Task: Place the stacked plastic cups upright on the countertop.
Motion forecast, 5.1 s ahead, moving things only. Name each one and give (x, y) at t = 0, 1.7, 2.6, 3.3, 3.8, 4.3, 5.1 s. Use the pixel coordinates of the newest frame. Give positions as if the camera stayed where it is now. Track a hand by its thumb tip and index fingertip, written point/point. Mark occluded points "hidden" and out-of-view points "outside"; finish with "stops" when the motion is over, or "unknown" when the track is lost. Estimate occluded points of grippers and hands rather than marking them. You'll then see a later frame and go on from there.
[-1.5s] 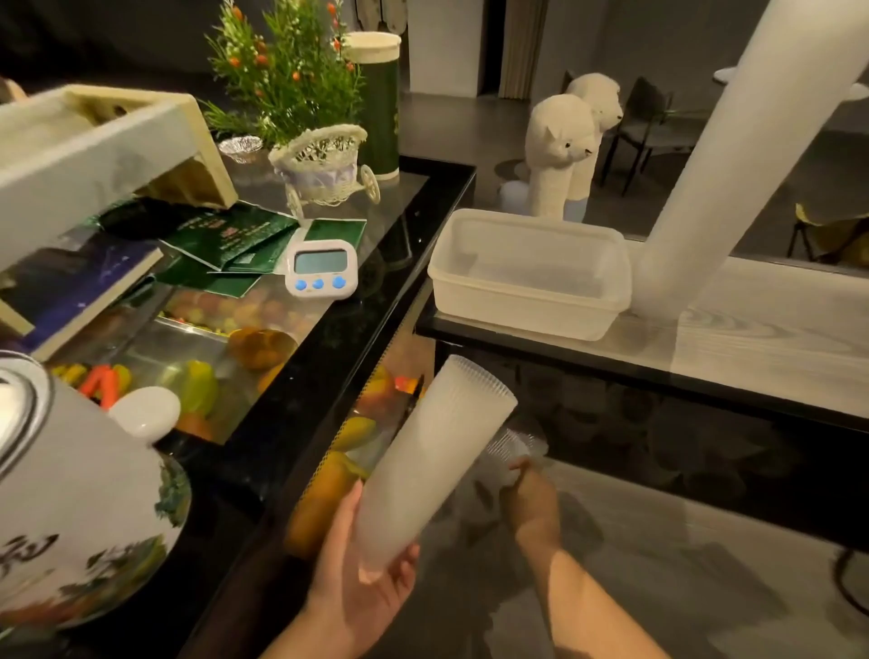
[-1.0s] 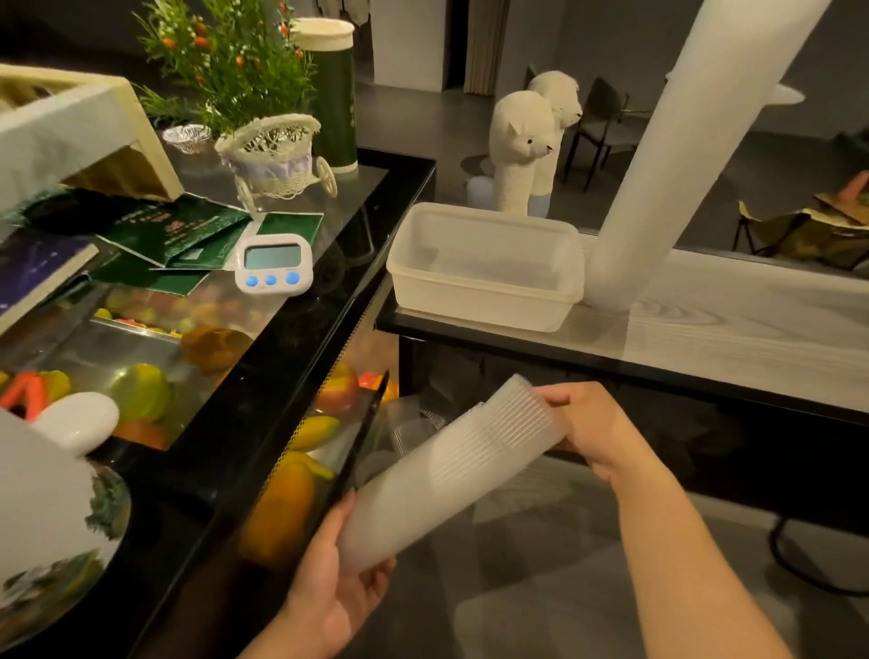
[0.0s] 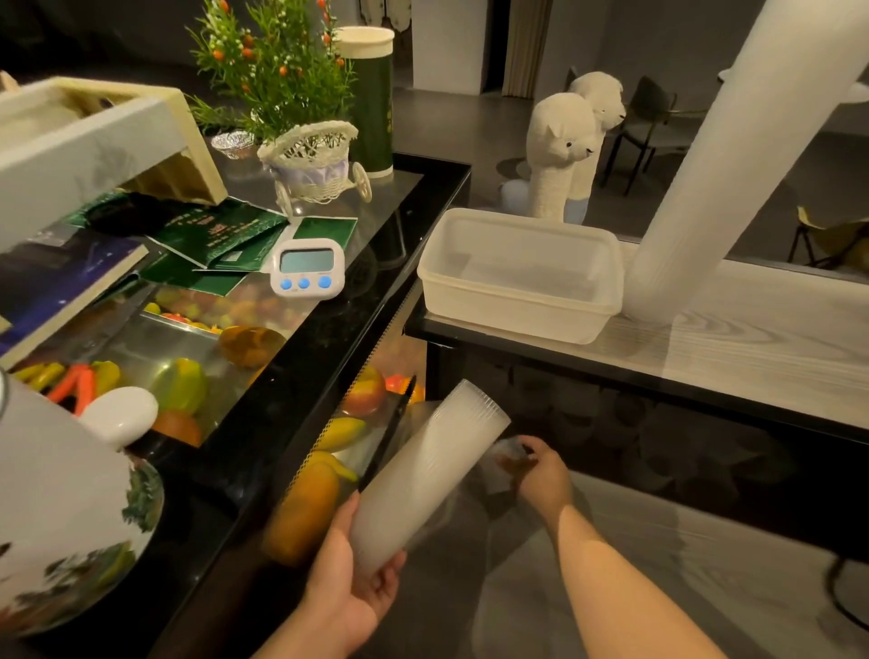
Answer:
long stack of ribbed plastic cups: (426, 476) (431, 439) (483, 489) (474, 461) (448, 414) (450, 427) (462, 491)
left hand: (365, 496)/(383, 534) (352, 474)/(387, 509) (386, 495)/(393, 521) (371, 489)/(397, 519) (339, 470)/(381, 504) (346, 478)/(377, 513) (374, 513)/(389, 545)
right hand: (502, 457)/(511, 442) (420, 501)/(419, 490) (638, 444)/(609, 426) (560, 451)/(544, 446) unknown

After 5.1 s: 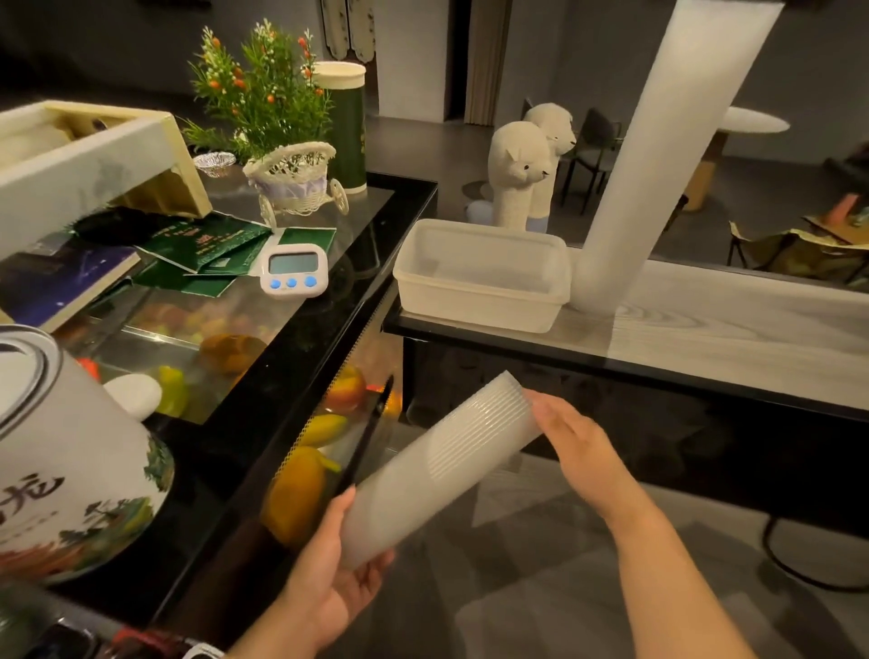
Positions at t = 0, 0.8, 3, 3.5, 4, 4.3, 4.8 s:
long stack of ribbed plastic cups: (440, 469) (420, 472) (418, 446) (448, 453) (485, 451) (531, 429) outside
ribbed translucent plastic cup: hidden hidden hidden (603, 363) (559, 369) hidden hidden
left hand: (360, 493)/(374, 523) (349, 500)/(369, 540) (342, 485)/(374, 524) (369, 483)/(393, 520) (406, 481)/(432, 527) (450, 462)/(473, 510) (552, 425)/(570, 464)
right hand: (536, 402)/(518, 389) (495, 456)/(519, 438) (411, 483)/(423, 461) (625, 324)/(606, 310) (567, 335)/(545, 328) (640, 378)/(691, 328) (767, 334)/outside

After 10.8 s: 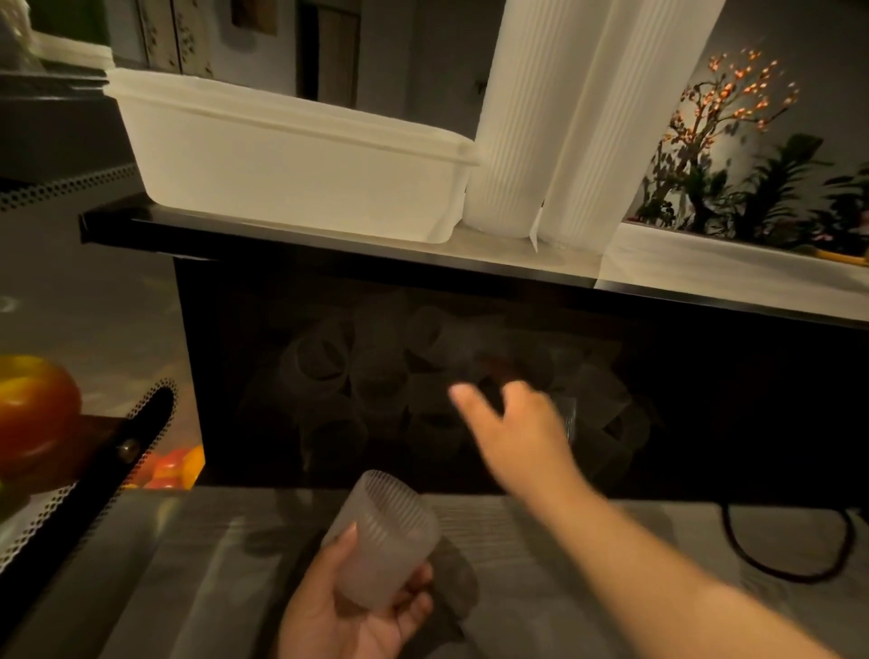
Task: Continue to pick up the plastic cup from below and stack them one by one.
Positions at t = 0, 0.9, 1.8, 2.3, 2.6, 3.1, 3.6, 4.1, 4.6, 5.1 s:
short stack of ribbed plastic cups: hidden (387, 547) outside outside outside outside outside outside outside outside
ribbed translucent plastic cup: hidden (508, 635) (483, 641) hidden hidden hidden hidden hidden hidden hidden
ribbed translucent plastic cup: hidden hidden hidden (573, 617) (573, 617) (577, 576) (492, 601) hidden hidden hidden
ribbed translucent plastic cup: hidden (605, 518) (605, 518) (605, 518) (605, 518) (605, 518) (605, 518) (596, 516) (558, 536) (511, 613)
right hand: (456, 385)/(477, 392) (469, 406)/(504, 435) outside (526, 656)/(475, 611) (505, 622)/(533, 539) (535, 575)/(568, 491) (505, 619)/(507, 571) (582, 500)/(600, 452) (630, 528)/(599, 511) (519, 585)/(487, 575)

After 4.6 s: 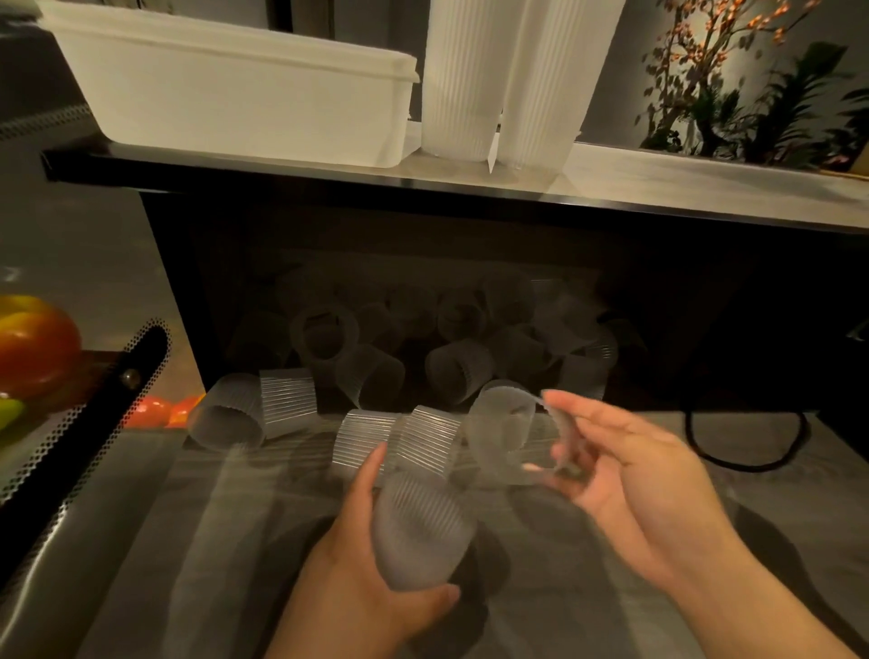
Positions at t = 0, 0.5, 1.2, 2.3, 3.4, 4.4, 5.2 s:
short stack of ribbed plastic cups: (420, 533) (450, 555) (397, 525) (377, 487) (340, 461) (274, 465) (286, 467)
ribbed translucent plastic cup: (519, 435) (477, 496) hidden hidden hidden hidden hidden
ribbed translucent plastic cup: (497, 405) (497, 405) (520, 391) hidden hidden hidden hidden
ribbed translucent plastic cup: (429, 440) (429, 440) (429, 440) (440, 425) (386, 364) hidden hidden
ribbed translucent plastic cup: (364, 443) (364, 443) (364, 443) (364, 443) hidden (357, 452) (319, 406)
left hand: (473, 591)/(370, 418) (504, 624)/(413, 431) (446, 594)/(383, 441) (419, 552)/(363, 414) (378, 535)/(327, 382) (330, 520)/(251, 407) (327, 529)/(239, 375)
right hand: (571, 415)/(545, 404) (474, 465)/(449, 461) (524, 399)/(519, 355) (458, 423)/(455, 389) (420, 357)/(389, 310) (363, 421)/(401, 372) (346, 392)/(355, 336)

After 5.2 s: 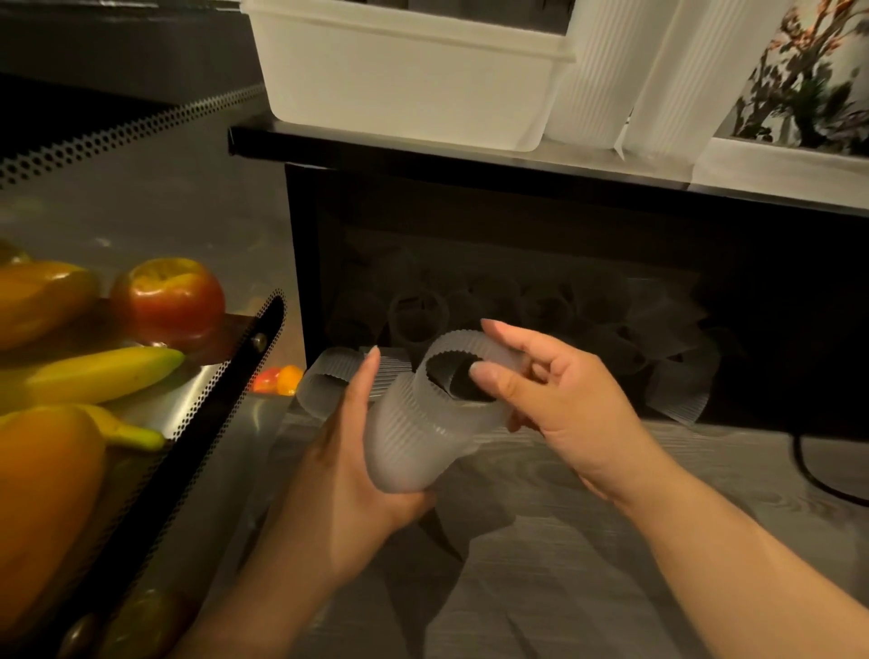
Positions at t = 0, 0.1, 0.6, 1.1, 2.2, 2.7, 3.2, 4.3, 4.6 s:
short stack of ribbed plastic cups: (410, 438) (412, 439) (409, 443) (424, 457) (424, 428) (381, 432) (395, 435) (478, 415) (479, 410)
ribbed translucent plastic cup: (468, 380) (464, 384) (465, 386) (478, 404) (442, 382) hidden hidden hidden hidden
ribbed translucent plastic cup: (459, 361) (459, 361) (459, 361) (459, 361) (459, 361) (459, 361) (485, 347) hidden hidden
left hand: (441, 502)/(375, 346) (445, 502)/(379, 348) (447, 508)/(372, 352) (460, 528)/(402, 366) (468, 518)/(405, 359) (425, 500)/(374, 387) (424, 492)/(353, 351) (500, 478)/(457, 342) (499, 471)/(459, 337)
right hand: (485, 371)/(479, 318) (494, 349)/(466, 333) (484, 355)/(460, 344) (488, 412)/(464, 410) (474, 388)/(460, 324) (463, 343)/(457, 327) (514, 342)/(527, 321) (562, 364)/(566, 331) (543, 361)/(555, 352)

